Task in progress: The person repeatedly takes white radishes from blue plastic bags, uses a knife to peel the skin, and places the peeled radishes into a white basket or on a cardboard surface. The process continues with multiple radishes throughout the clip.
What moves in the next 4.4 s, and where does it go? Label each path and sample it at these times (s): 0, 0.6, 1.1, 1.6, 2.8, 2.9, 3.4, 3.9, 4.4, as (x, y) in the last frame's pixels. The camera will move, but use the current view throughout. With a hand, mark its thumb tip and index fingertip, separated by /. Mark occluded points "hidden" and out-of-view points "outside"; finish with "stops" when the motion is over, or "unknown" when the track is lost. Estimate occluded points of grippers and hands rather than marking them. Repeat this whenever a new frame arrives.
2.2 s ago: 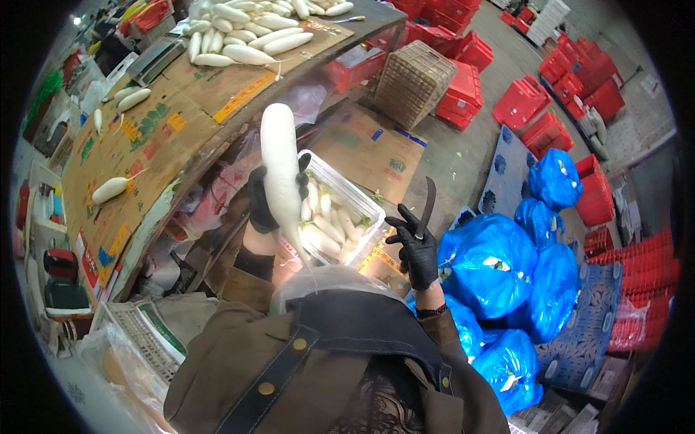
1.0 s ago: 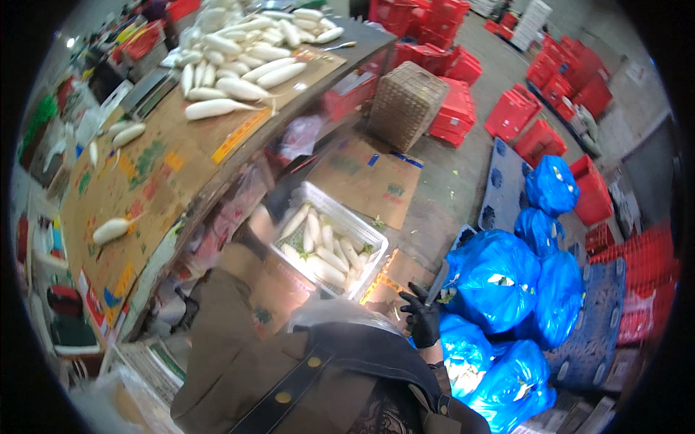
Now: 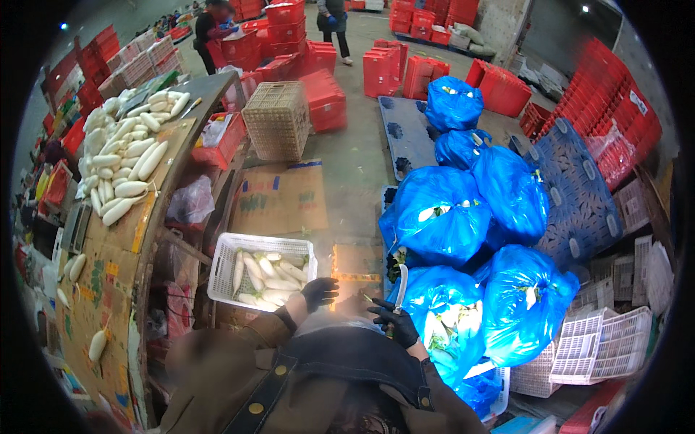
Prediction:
curved knife: (401, 293) (381, 280) (421, 284) (370, 268) hidden hidden hidden hidden hidden
left hand: (329, 281)/(335, 281) (294, 294)/(301, 294) (327, 288)/(333, 287) (370, 314)/(370, 311) (171, 317)/(176, 311) (184, 307)/(189, 303) (307, 301)/(312, 301) (374, 314)/(377, 315) (406, 265)/(405, 269)
right hand: (383, 313)/(374, 302) (364, 303)/(357, 293) (403, 299)/(398, 288) (355, 293)/(345, 279) (285, 317)/(283, 315) (290, 318)/(288, 315) (405, 338)/(407, 326) (462, 350)/(460, 346) (459, 316)/(456, 313)

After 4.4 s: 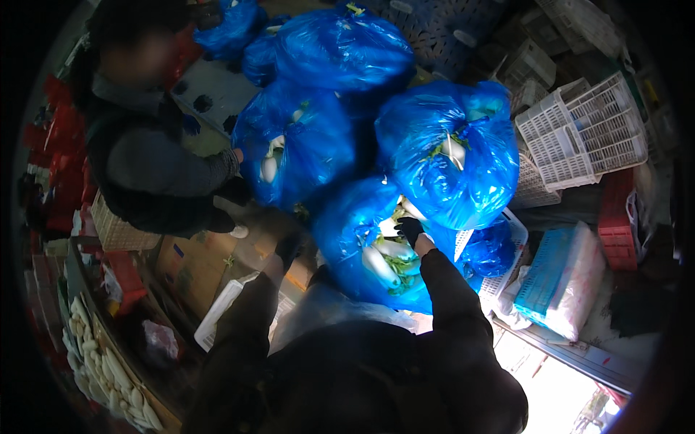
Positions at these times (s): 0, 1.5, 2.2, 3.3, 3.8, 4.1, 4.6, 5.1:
blue plastic bag of radishes: (293, 146) (298, 148) (286, 157) (253, 223) (193, 363) outside outside outside
left hand: (300, 235)/(305, 237) (297, 176)/(297, 180) (296, 201)/(296, 207) (230, 278)/(240, 275) (174, 412)/(182, 404) outside outside outside
right hand: (398, 220)/(393, 217) (369, 180)/(371, 174) (357, 168)/(362, 167) (331, 212)/(326, 219) (233, 362)/(238, 351) outside outside outside/(170, 430)

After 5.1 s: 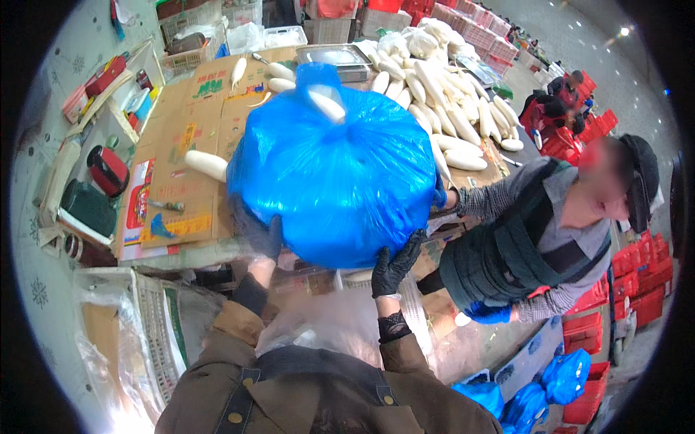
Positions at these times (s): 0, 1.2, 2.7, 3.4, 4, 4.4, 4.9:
curved knife: (166, 205) (166, 205) (180, 192) (316, 93) (316, 96) (324, 94) (348, 106)
blue plastic bag of radishes: (332, 174) (326, 161) (331, 152) stops
white radish with thin root tail: (207, 165) (207, 165) (207, 165) (208, 162) (172, 166) (187, 124) (202, 130)
left hand: (281, 213)/(236, 194) (277, 180)/(248, 153) (181, 199)/(185, 188) (216, 177)/(219, 146) (183, 181)/(177, 175) (179, 126)/(210, 125) (198, 128)/(209, 131)
right hand: (388, 244)/(417, 232) (400, 210)/(413, 208) (366, 177)/(376, 162) (328, 114)/(318, 118) (329, 117)/(318, 119) (326, 123)/(322, 125) (335, 131)/(334, 132)

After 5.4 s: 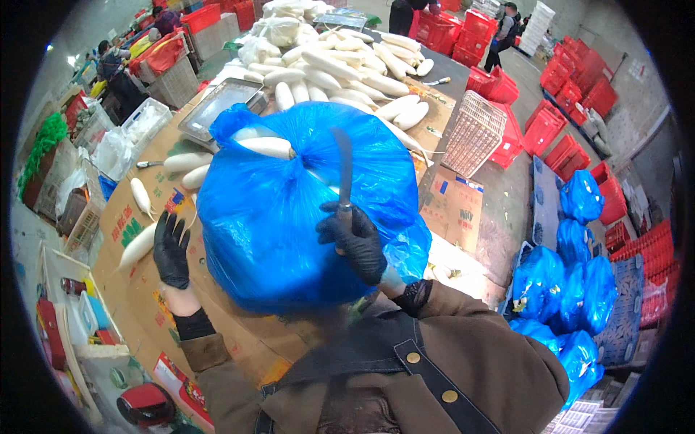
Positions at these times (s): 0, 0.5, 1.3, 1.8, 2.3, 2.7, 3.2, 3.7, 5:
curved knife: (345, 179) (393, 144) (346, 152) (320, 147) (305, 156) (300, 160) (302, 210) (406, 161) (407, 231)
blue plastic bag of radishes: (307, 204) (307, 204) (308, 204) (309, 204) (311, 201) (314, 202) (315, 202) (317, 211) (323, 211)
left hand: (160, 232)/(166, 215) (287, 238)/(275, 217) (296, 166)/(278, 169) (290, 151)/(282, 161) (296, 158)/(288, 166) (296, 169)/(286, 176) (259, 202)/(259, 206) (259, 237)/(237, 216) (333, 265)/(324, 271)
right hand: (331, 217)/(324, 207) (397, 180)/(386, 170) (368, 175)/(359, 152) (342, 176)/(331, 149) (323, 179)/(312, 157) (321, 187)/(308, 167) (336, 230)/(315, 206) (421, 188)/(412, 167) (424, 237)/(422, 219)

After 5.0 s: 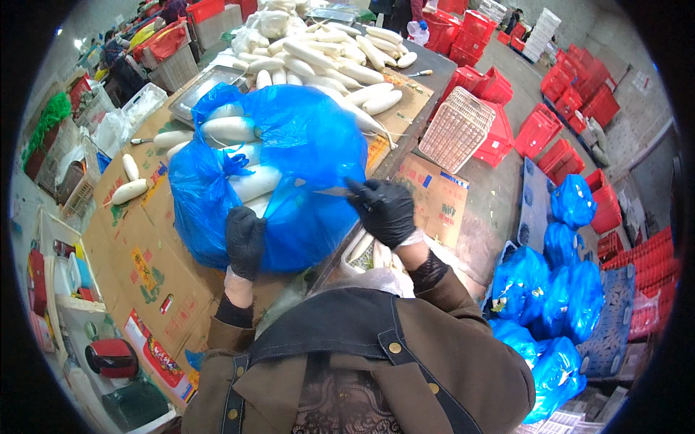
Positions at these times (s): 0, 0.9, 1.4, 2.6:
curved knife: (335, 192) (350, 207) (331, 245) (328, 150)
left hand: (266, 220)/(258, 224) (291, 221)/(280, 231) (284, 227)/(277, 228) (284, 256)/(282, 252)
right hand: (353, 199)/(349, 181) (372, 232)/(371, 218) (363, 250)/(357, 239) (344, 171)/(351, 147)

